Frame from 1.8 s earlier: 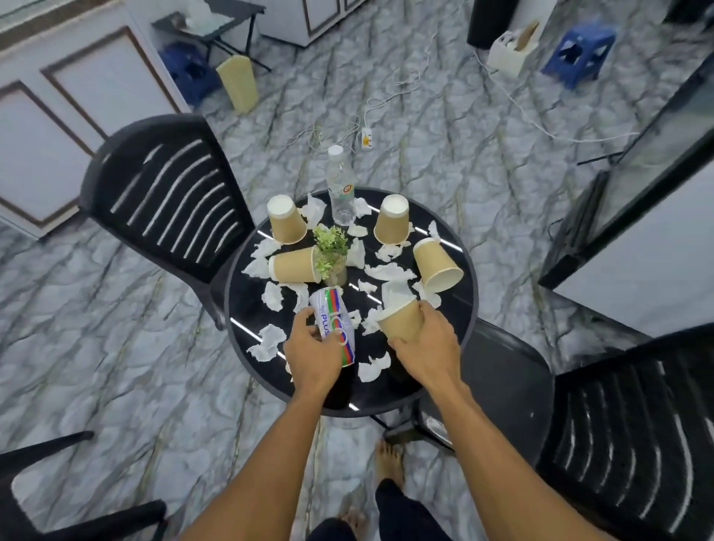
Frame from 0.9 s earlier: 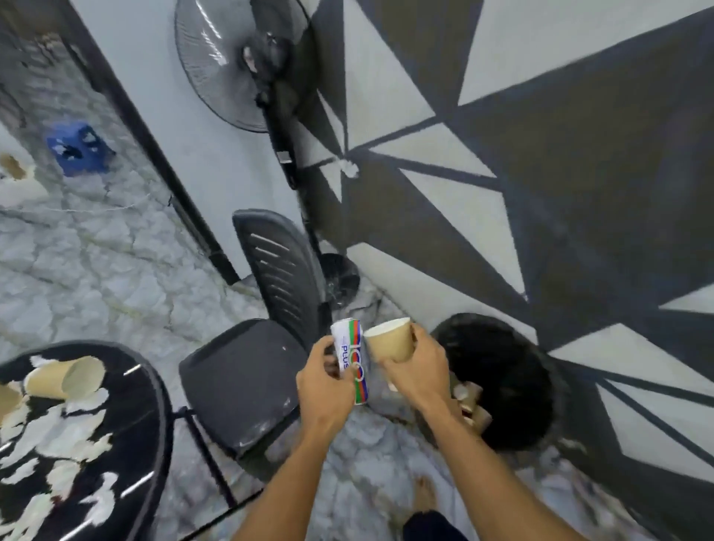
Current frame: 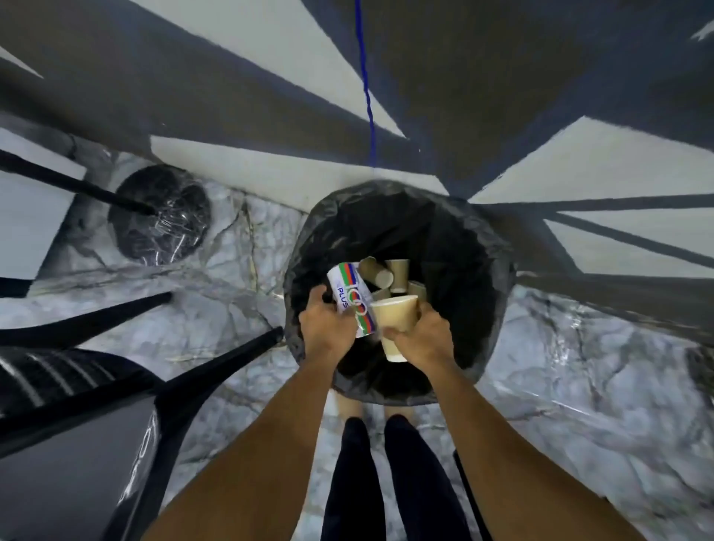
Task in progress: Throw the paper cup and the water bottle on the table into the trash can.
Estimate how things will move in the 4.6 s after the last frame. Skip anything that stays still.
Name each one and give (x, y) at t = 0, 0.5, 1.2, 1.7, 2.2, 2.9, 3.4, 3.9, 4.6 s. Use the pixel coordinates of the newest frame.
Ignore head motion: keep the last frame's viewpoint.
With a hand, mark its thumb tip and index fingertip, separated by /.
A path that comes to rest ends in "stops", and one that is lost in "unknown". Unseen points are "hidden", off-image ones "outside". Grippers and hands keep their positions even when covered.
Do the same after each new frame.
100 Plus drink can: (353, 298) (398, 262) stops
left hand: (350, 306)/(326, 286) (354, 316)/(340, 292) (96, 477)/(81, 418) outside outside outside outside unknown
right hand: (379, 328)/(411, 308) (369, 318)/(381, 296) (144, 423)/(145, 356) outside unknown

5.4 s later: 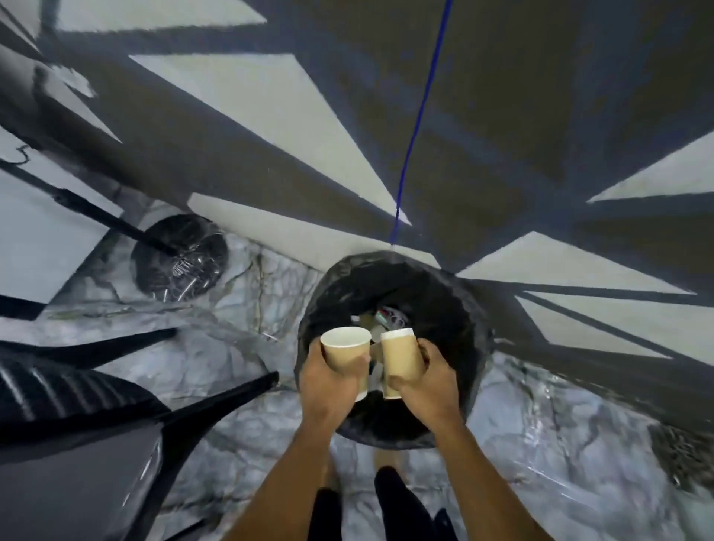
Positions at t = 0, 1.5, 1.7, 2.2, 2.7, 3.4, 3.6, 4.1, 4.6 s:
left hand: (366, 356)/(335, 339) (164, 451)/(134, 407) outside unknown
right hand: (390, 380)/(414, 341) (220, 410)/(211, 357) outside unknown

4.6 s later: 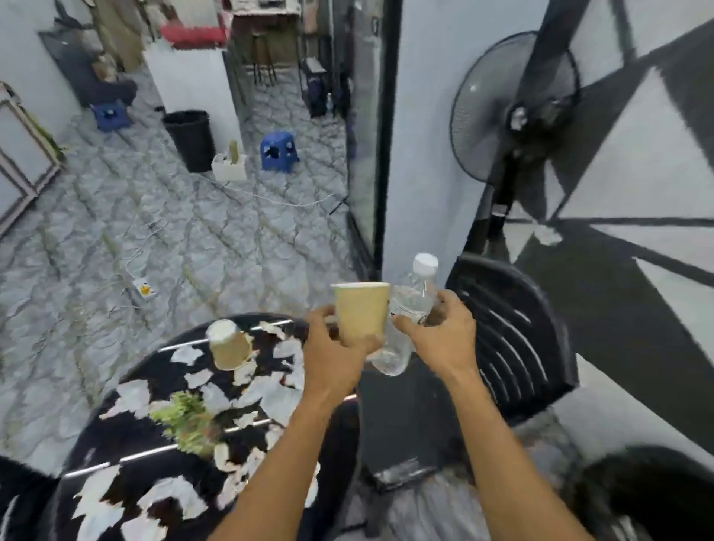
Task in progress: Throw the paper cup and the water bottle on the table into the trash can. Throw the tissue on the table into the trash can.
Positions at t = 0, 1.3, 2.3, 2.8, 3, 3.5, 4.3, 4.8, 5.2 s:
brown paper cup: (361, 312) (657, 524) outside stops
brown paper cup: (229, 345) (229, 345) (229, 345) (229, 345) (229, 345) (229, 345) (229, 345) (240, 334) (247, 314)
clear plastic water bottle: (406, 316) outside outside stops
left hand: (380, 336)/(342, 308) outside/(698, 506) outside (708, 462)/(690, 426) (632, 438)/(612, 402) (341, 512)/(315, 475) (216, 377)/(198, 356) (242, 342)/(227, 310) (246, 314)/(234, 290)
right hand: (395, 320)/(417, 296) outside outside outside (675, 445)/(663, 418) (406, 488)/(392, 457) (253, 363)/(243, 347) (250, 340)/(249, 329) (276, 331)/(275, 319)

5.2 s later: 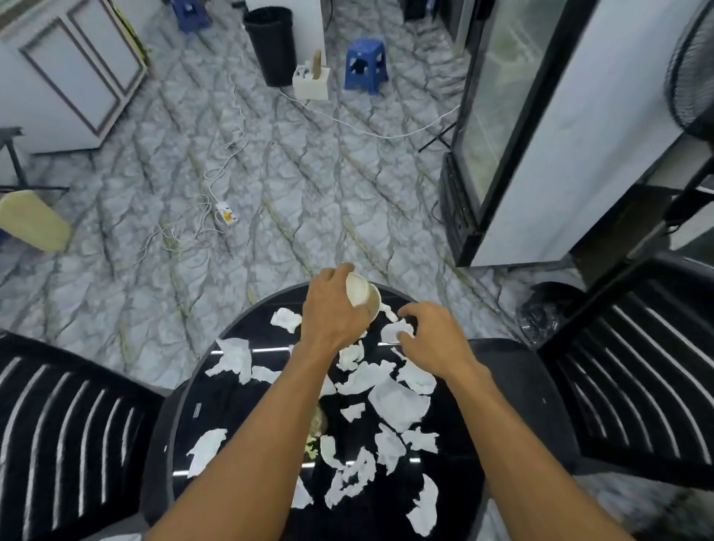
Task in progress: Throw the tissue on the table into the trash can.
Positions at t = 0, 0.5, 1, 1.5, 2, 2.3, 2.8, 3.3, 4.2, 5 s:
brown paper cup: (363, 296) (685, 453) outside outside outside outside hidden hidden hidden hidden
bunch of white tissue scraps: (424, 506) (424, 506) (424, 506) (424, 506) (424, 506) (424, 506) (424, 506) (424, 506) (420, 515) (351, 497)
left hand: (368, 303)/(352, 267) outside/(708, 427) outside outside outside outside outside outside/(682, 505) outside outside
right hand: (403, 330)/(399, 311) outside outside outside outside outside outside outside outside/(414, 503) (381, 511)/(374, 528)

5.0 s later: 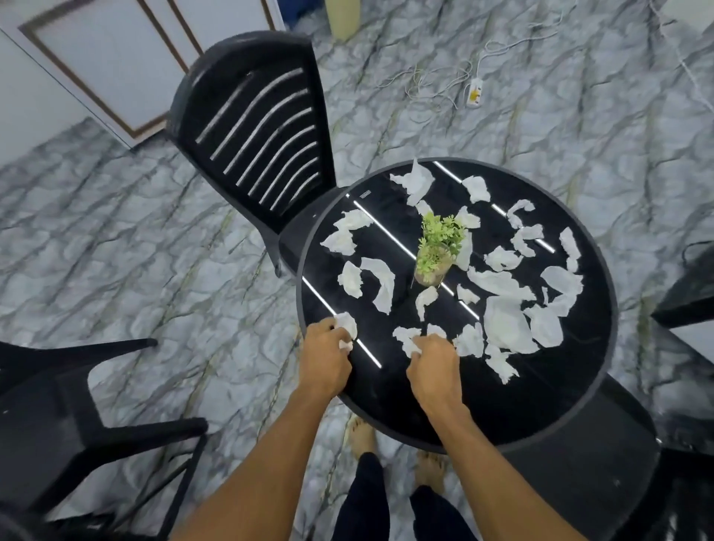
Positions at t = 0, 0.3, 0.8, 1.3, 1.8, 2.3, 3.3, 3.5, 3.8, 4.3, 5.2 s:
bunch of white tissue scraps: (345, 328) (353, 301) (352, 290) (348, 247) (357, 218) (364, 264) (469, 302) (471, 310) (462, 342) (456, 358) outside
bunch of white tissue scraps: (409, 340) (406, 345) (378, 293) (371, 283) (367, 270) (398, 289) (494, 372) (476, 368) (473, 366) (477, 381) outside
left hand: (339, 349)/(349, 345) (348, 318)/(356, 292) (342, 305)/(347, 301) (341, 262)/(351, 258) (348, 226)/(356, 212) (347, 269)/(358, 273) (454, 309)/(468, 306) (463, 315)/(473, 315) (458, 358)/(477, 348) (444, 357)/(443, 360) outside
right hand: (428, 363)/(416, 364) (416, 369)/(402, 366) (380, 295)/(371, 286) (384, 313)/(373, 306) (372, 287)/(368, 273) (386, 300)/(390, 287) (493, 382)/(504, 375) (480, 379)/(486, 363) (485, 377)/(485, 365) (491, 392)/(494, 375) outside

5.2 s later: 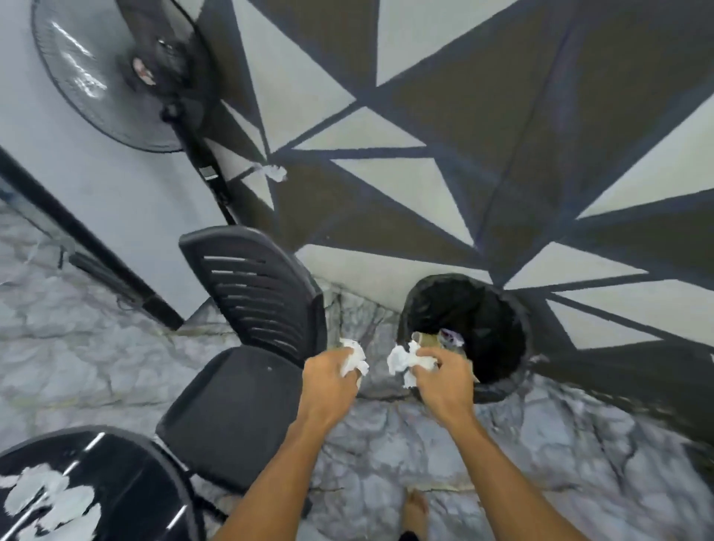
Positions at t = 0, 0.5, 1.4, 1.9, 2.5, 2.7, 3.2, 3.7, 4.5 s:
bunch of white tissue scraps: (354, 359) (447, 325) (452, 325) (446, 333) (446, 333) hidden hidden hidden hidden
bunch of white tissue scraps: (408, 361) (500, 342) (466, 333) (455, 335) (455, 335) hidden hidden hidden hidden
left hand: (353, 370)/(349, 379) (465, 314)/(464, 303) (462, 320)/(460, 313) (455, 312)/(456, 307) (467, 260)/(467, 249) (426, 272)/(420, 257) (207, 441)/(171, 427) outside outside
right hand: (417, 368)/(414, 354) (513, 334)/(517, 324) (473, 325)/(475, 320) (490, 325)/(486, 320) (497, 266)/(494, 259) (454, 264)/(447, 255) (239, 401)/(219, 388) outside (85, 506)/(63, 511)

